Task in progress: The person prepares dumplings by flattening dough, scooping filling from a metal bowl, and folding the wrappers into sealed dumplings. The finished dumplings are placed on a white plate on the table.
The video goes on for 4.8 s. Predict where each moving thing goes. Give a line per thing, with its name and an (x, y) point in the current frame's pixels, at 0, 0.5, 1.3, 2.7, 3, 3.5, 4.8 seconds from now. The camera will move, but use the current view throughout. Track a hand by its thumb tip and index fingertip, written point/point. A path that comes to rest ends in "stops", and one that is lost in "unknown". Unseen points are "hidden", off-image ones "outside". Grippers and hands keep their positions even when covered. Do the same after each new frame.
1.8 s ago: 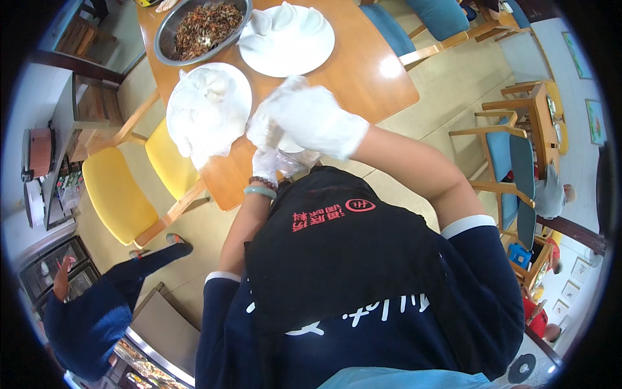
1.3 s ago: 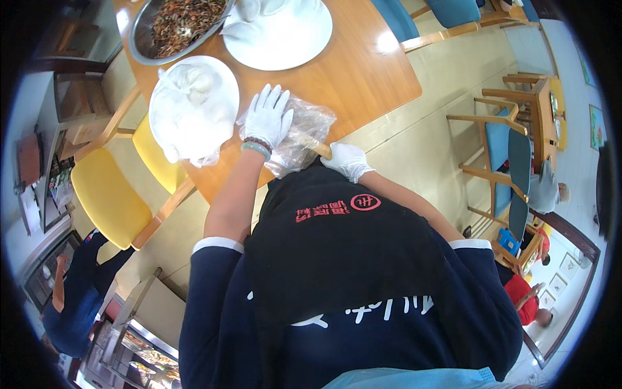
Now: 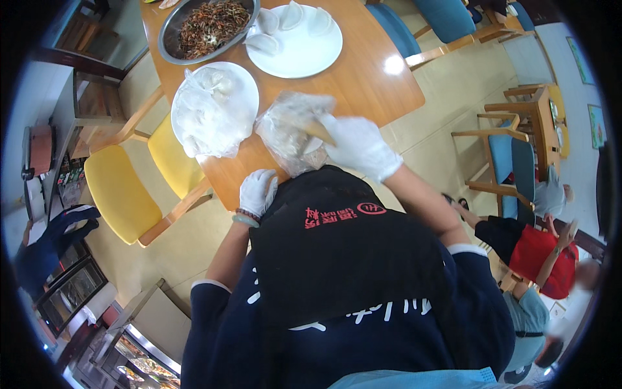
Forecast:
plastic-covered wooden dough press: (296, 128) (297, 131) (306, 123) (297, 115) stops
white dough dumpling wrapper: hidden (310, 130) (259, 159) (189, 167) (176, 139) (189, 93) (190, 82)
metal spoon: (243, 31) (243, 31) (243, 31) (223, 35) (220, 34) (198, 31) (221, 29)
left hand: (277, 177)/(273, 166) (298, 116)/(297, 104) (269, 177)/(262, 169) (202, 166)/(188, 154) (178, 136)/(174, 125) (182, 93)/(185, 83) (173, 87)/(184, 73)
right hand: (329, 142)/(325, 124) (271, 101)/(271, 96) (351, 140)/(347, 119) (264, 37)/(255, 26) (246, 34)/(244, 33) (226, 29)/(220, 30) (244, 27)/(241, 33)

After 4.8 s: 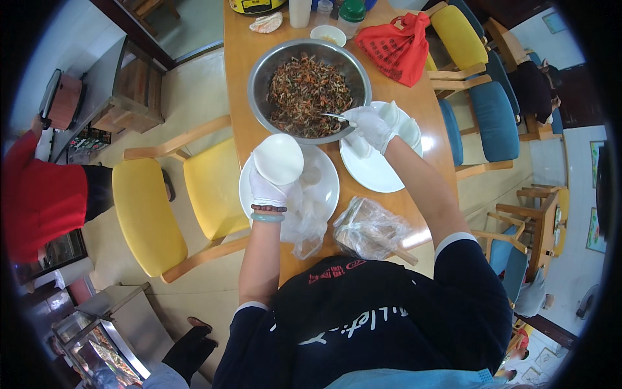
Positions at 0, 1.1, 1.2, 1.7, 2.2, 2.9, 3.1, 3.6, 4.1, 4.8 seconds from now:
white dough dumpling wrapper: (279, 159) (296, 114) (295, 112) (293, 117) (289, 126) (255, 164) (252, 171) (259, 160) (265, 154) (283, 134)
metal spoon: (331, 116) (324, 101) (317, 107) (309, 118) (322, 121) (293, 140) (316, 118) (337, 131) (328, 122) (306, 138)
left hand: (257, 154)/(274, 144) (320, 107)/(301, 92) (306, 103)/(297, 90) (273, 108)/(285, 98) (314, 123)/(296, 105) (274, 157)/(246, 146) (264, 165)/(254, 155) (243, 155)/(250, 145) (241, 150)/(254, 137) (281, 126)/(283, 117)
right hand: (347, 115)/(341, 120) (351, 111)/(350, 109) (345, 129)/(339, 114) (347, 148)/(334, 134) (364, 141)/(358, 126) (340, 139)/(327, 128) (354, 120)/(349, 111) (352, 130)/(354, 130) (349, 121)/(345, 124) (344, 158)/(334, 146)

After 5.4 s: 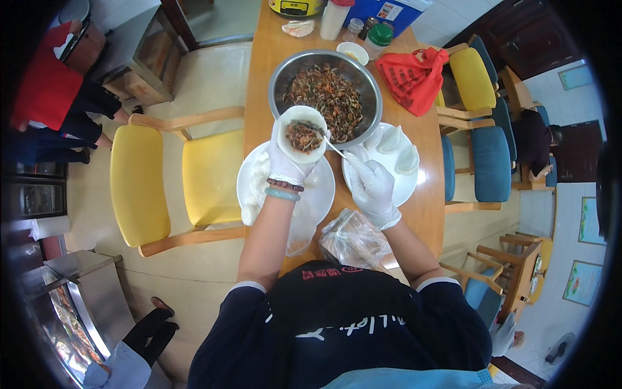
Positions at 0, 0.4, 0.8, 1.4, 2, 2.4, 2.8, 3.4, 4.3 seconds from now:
white dough dumpling wrapper: (302, 134) (292, 147) (292, 165) (314, 245) (307, 279) (302, 278) (291, 269) (277, 285) (330, 265)
metal spoon: (326, 140) (346, 127) (348, 134) (358, 149) stops
left hand: (301, 126)/(304, 118) (281, 135)/(291, 129) (318, 172)/(294, 148) (289, 214)/(322, 214) (298, 247)/(314, 247) (290, 264)/(299, 253) (257, 277)/(280, 258) (307, 299)/(265, 263) (320, 264)/(322, 248)
right hand: (355, 169)/(351, 155) (365, 143)/(364, 137) (343, 164)/(346, 145) (344, 251)/(335, 249) (319, 277)/(308, 273) (315, 274)/(303, 273) (304, 250)/(294, 244) (290, 272)/(278, 266) (335, 267)/(342, 249)

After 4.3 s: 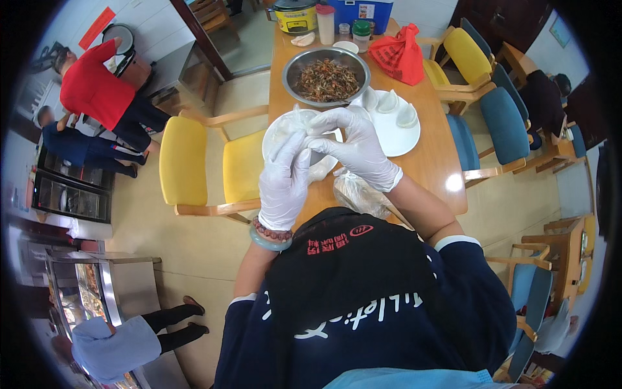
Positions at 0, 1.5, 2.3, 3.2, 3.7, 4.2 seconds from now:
left hand: (303, 153)/(300, 133) (296, 151)/(299, 137) (290, 150)/(295, 137) (285, 147)/(292, 135) stops
right hand: (312, 146)/(312, 126) (318, 146)/(315, 136) (333, 148)/(331, 139) (346, 144)/(341, 123) (336, 151)/(334, 141) (336, 144)/(333, 135)

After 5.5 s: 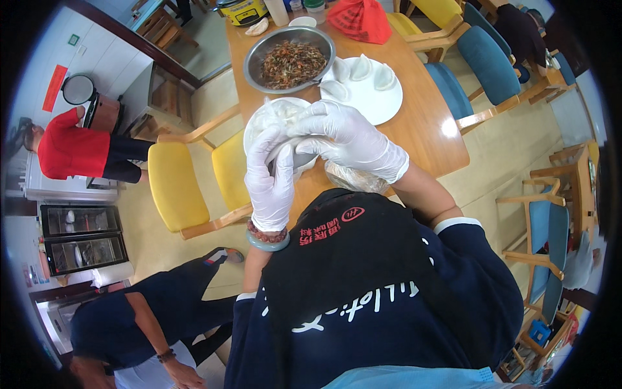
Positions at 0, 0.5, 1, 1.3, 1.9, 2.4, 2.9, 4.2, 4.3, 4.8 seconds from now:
white dough dumpling wrapper: (297, 154) (310, 147) (302, 148) (306, 144) (312, 148) (311, 150) (311, 146) (325, 170) (324, 166) (321, 160)
left hand: (288, 149)/(278, 129) (318, 191)/(293, 113) (328, 157)/(308, 125) (330, 159)/(312, 126) (333, 161)/(315, 128) (334, 159)/(320, 127) (330, 156)/(317, 128) (327, 183)/(331, 161) (327, 178)/(329, 155) (325, 172)/(328, 151)
right hand: (301, 153)/(287, 135) (325, 126)/(321, 116) (323, 140)/(314, 124) (322, 139)/(313, 121) (323, 146)/(314, 132) (318, 157)/(304, 138) (317, 148)/(303, 133) (306, 148)/(307, 146) (309, 136)/(309, 135) (315, 144)/(318, 143)

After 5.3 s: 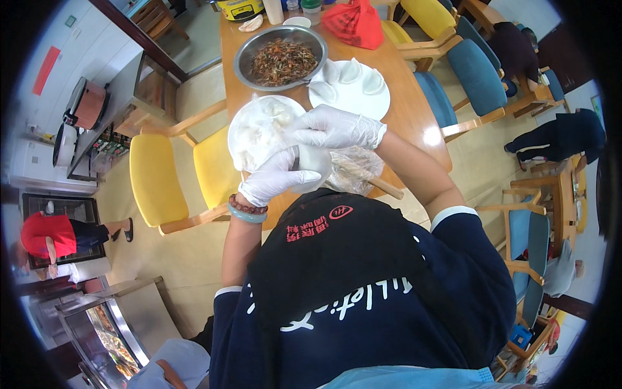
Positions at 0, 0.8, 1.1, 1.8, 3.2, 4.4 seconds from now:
white dough dumpling wrapper: (313, 164) (301, 153) (305, 156) (301, 148) (296, 137) (288, 135)
left hand: (316, 177)/(319, 155) (308, 162)/(305, 138) (312, 165)/(307, 139) (305, 157)/(299, 133) (302, 147)/(294, 126) (305, 149)/(293, 123)
right hand: (293, 139)/(296, 139) (303, 127)/(299, 126) (293, 133)/(285, 129) (308, 132)/(304, 133) (320, 140)/(321, 139) (320, 149)/(321, 153)

